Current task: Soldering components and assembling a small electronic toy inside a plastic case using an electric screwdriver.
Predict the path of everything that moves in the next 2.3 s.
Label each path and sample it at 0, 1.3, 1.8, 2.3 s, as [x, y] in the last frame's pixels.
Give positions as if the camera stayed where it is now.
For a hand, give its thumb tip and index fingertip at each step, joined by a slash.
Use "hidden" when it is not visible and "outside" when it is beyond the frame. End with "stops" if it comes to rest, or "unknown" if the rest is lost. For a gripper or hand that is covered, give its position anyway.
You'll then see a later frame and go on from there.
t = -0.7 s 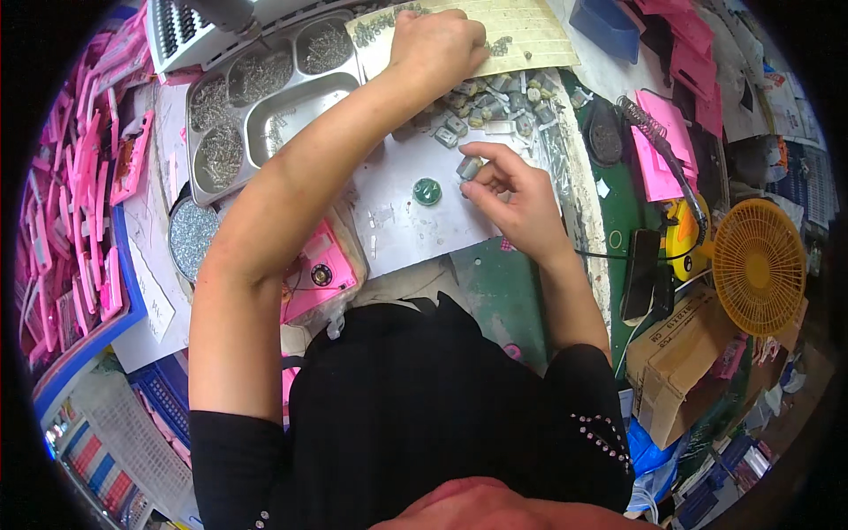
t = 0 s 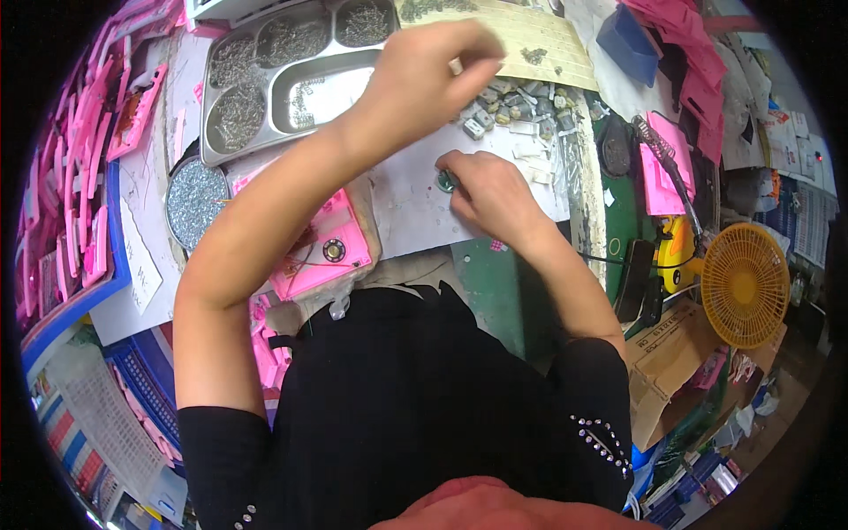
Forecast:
left hand: [495, 65]/[496, 53] [321, 252]/[306, 238] [317, 256]/[303, 251] [325, 255]/[312, 252]
right hand: [459, 186]/[445, 162] [347, 254]/[325, 226] [340, 259]/[323, 241] [348, 254]/[333, 238]

